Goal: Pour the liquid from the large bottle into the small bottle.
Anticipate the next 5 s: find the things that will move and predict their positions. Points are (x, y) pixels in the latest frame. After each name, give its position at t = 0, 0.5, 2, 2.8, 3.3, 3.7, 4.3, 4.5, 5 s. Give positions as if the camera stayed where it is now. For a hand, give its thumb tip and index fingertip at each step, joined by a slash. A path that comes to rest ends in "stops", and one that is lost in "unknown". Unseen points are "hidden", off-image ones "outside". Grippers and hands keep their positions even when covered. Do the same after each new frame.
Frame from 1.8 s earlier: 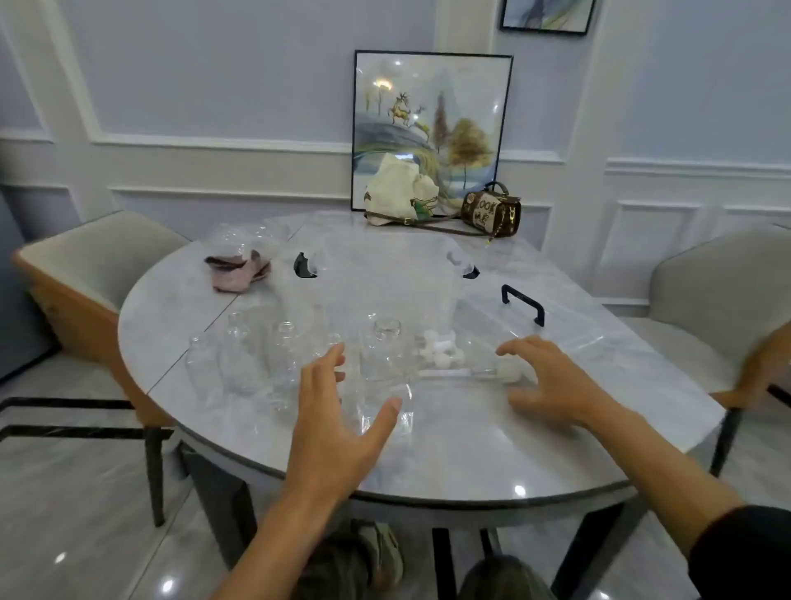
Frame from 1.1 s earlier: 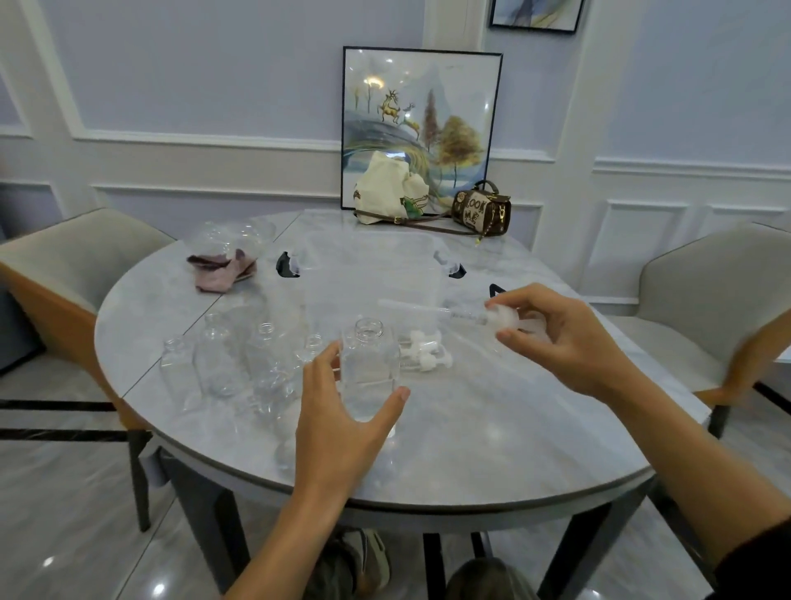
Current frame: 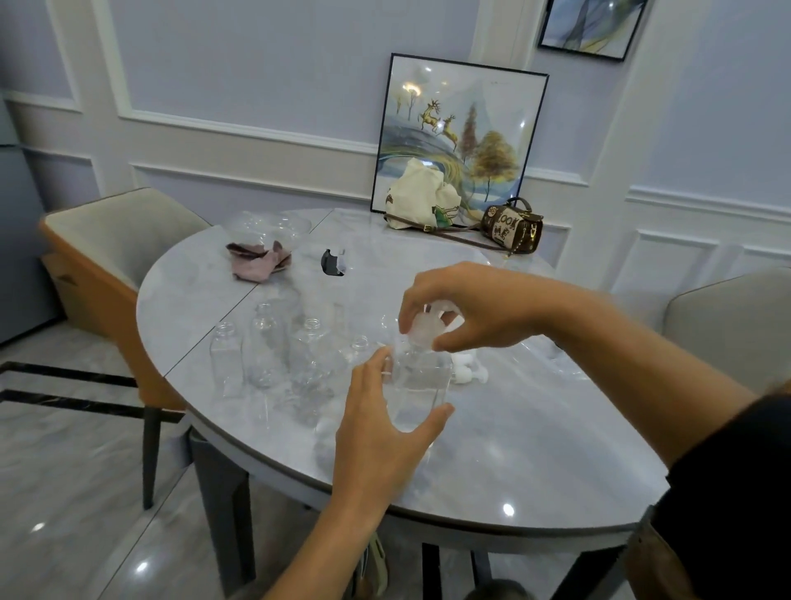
large clear square bottle: (418, 390) (418, 389) (416, 397) (373, 408) (350, 395) (359, 385) stops
white pump head with tube: (428, 327) (427, 319) (428, 322) (383, 339) (349, 325) (367, 315) (367, 315) (367, 315) (368, 324)
small clear bottle: (358, 353) (358, 353) (358, 353) (386, 328) (403, 313) (439, 311) (428, 312) (425, 313) (421, 327)
left hand: (451, 406)/(392, 345) (452, 405)/(396, 346) (457, 411)/(398, 352) (404, 437)/(365, 356) (355, 420)/(332, 325) (331, 333)/(326, 263) (375, 219)/(384, 268) (392, 215)/(393, 269) (408, 249)/(402, 298)
right hand: (432, 342)/(401, 325) (396, 332)/(389, 302) (401, 337)/(440, 348) (402, 364)/(392, 334) (397, 329)/(406, 320) (414, 323)/(424, 307) (393, 329)/(409, 293) (390, 331)/(404, 292) (392, 338)/(399, 307)

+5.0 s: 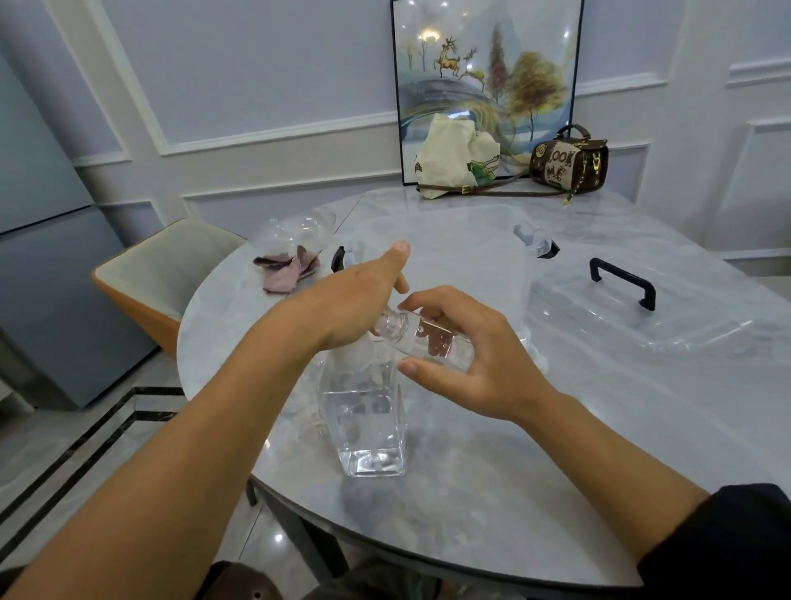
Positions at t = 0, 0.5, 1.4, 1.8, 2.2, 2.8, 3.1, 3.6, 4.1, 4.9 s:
left hand: (403, 237)/(413, 295) (428, 208)/(421, 270) (427, 209)/(438, 300) (439, 181)/(441, 271) (441, 193)/(443, 276) (417, 197)/(447, 285) (364, 167)/(413, 253) (356, 186)/(410, 260) (378, 228)/(428, 279) (315, 281)/(389, 341)
right hand: (400, 353)/(407, 310) (416, 343)/(407, 298) (416, 354)/(414, 312) (409, 351)/(407, 290) (410, 346)/(407, 290) (413, 348)/(412, 298) (409, 351)/(409, 289) (411, 351)/(413, 288) (411, 353)/(410, 301) (416, 348)/(416, 287)

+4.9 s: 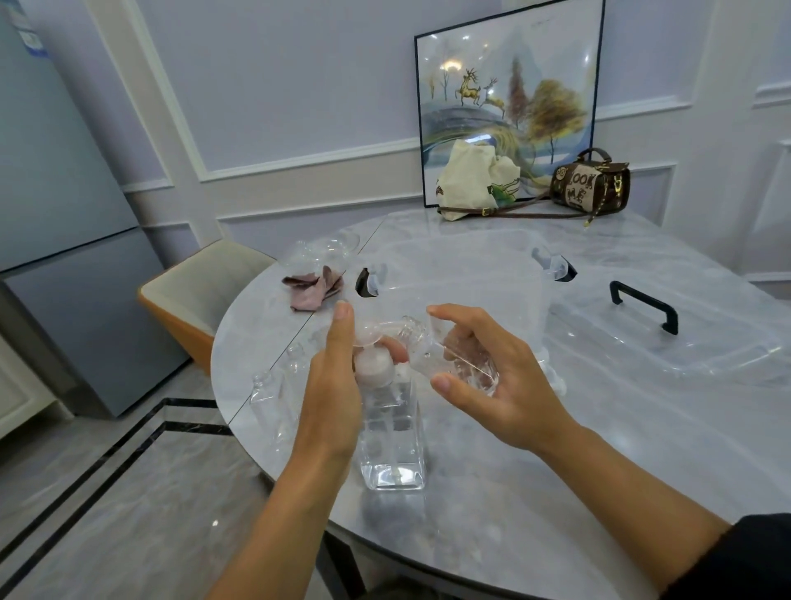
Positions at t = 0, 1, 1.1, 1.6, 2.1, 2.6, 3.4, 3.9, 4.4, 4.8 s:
left hand: (343, 304)/(409, 360) (363, 301)/(413, 377) (360, 292)/(412, 375) (373, 315)/(410, 375) (373, 311)/(412, 377) (348, 302)/(411, 377) (374, 319)/(411, 372) (348, 307)/(413, 373) (374, 320)/(407, 375) (374, 318)/(408, 372)

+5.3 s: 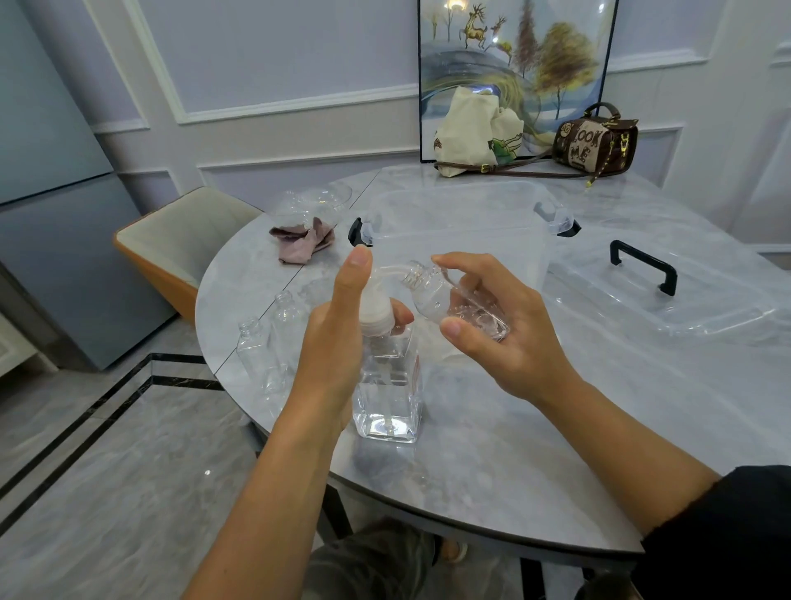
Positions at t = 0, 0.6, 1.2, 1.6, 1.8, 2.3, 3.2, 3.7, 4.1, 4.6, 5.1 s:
left hand: (358, 252)/(412, 320) (371, 268)/(401, 320) (369, 250)/(408, 320) (365, 254)/(419, 314) (369, 251)/(412, 320) (377, 266)/(402, 323) (368, 248)/(408, 323) (373, 261)/(407, 317) (348, 245)/(410, 323) (366, 249)/(407, 322) (371, 256)/(406, 319)

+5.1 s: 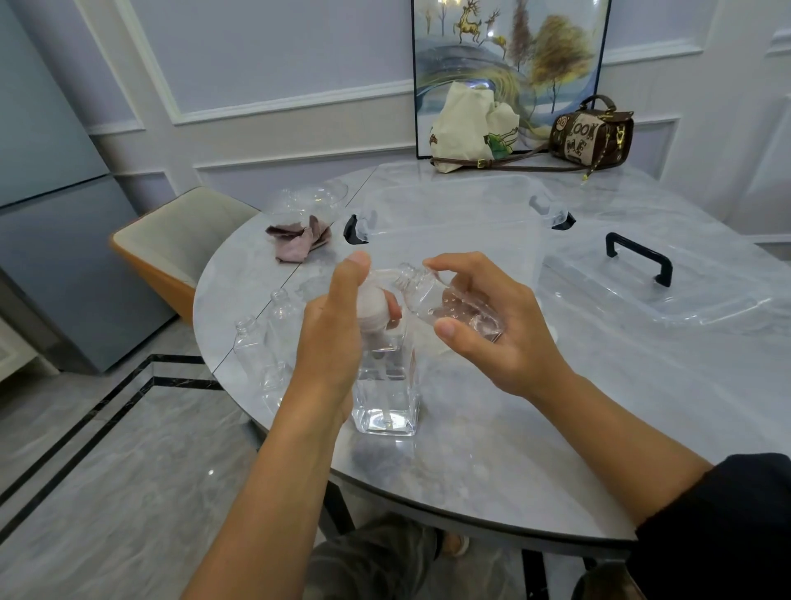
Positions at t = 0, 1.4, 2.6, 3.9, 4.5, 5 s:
left hand: (364, 251)/(400, 313) (356, 251)/(398, 319) (364, 266)/(402, 312) (369, 266)/(402, 310) (342, 236)/(407, 316) (361, 237)/(402, 319)

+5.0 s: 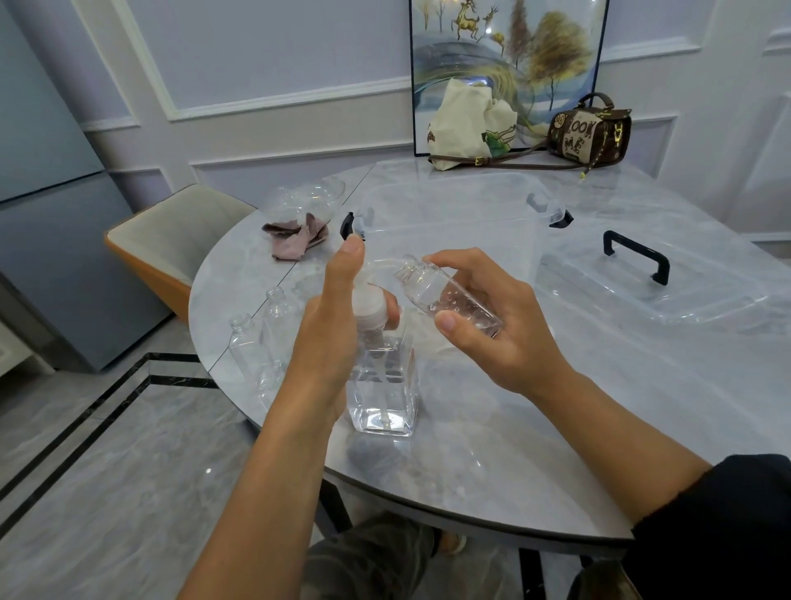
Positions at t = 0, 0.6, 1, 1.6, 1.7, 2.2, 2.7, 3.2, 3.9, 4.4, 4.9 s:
left hand: (356, 235)/(398, 318) (365, 244)/(397, 319) (342, 232)/(404, 318) (370, 258)/(393, 320) (371, 266)/(394, 319) (361, 242)/(402, 316) (357, 231)/(401, 315) (370, 265)/(399, 314) (341, 224)/(402, 315) (354, 239)/(403, 313) (366, 259)/(401, 314)
right hand: (438, 302)/(430, 263) (435, 303)/(431, 266) (437, 299)/(432, 265) (433, 307)/(428, 271) (430, 309)/(427, 272) (423, 316)/(436, 261) (425, 311)/(436, 265) (428, 317)/(433, 281) (436, 316)/(441, 279) (429, 321)/(434, 281) (429, 322)/(436, 287)

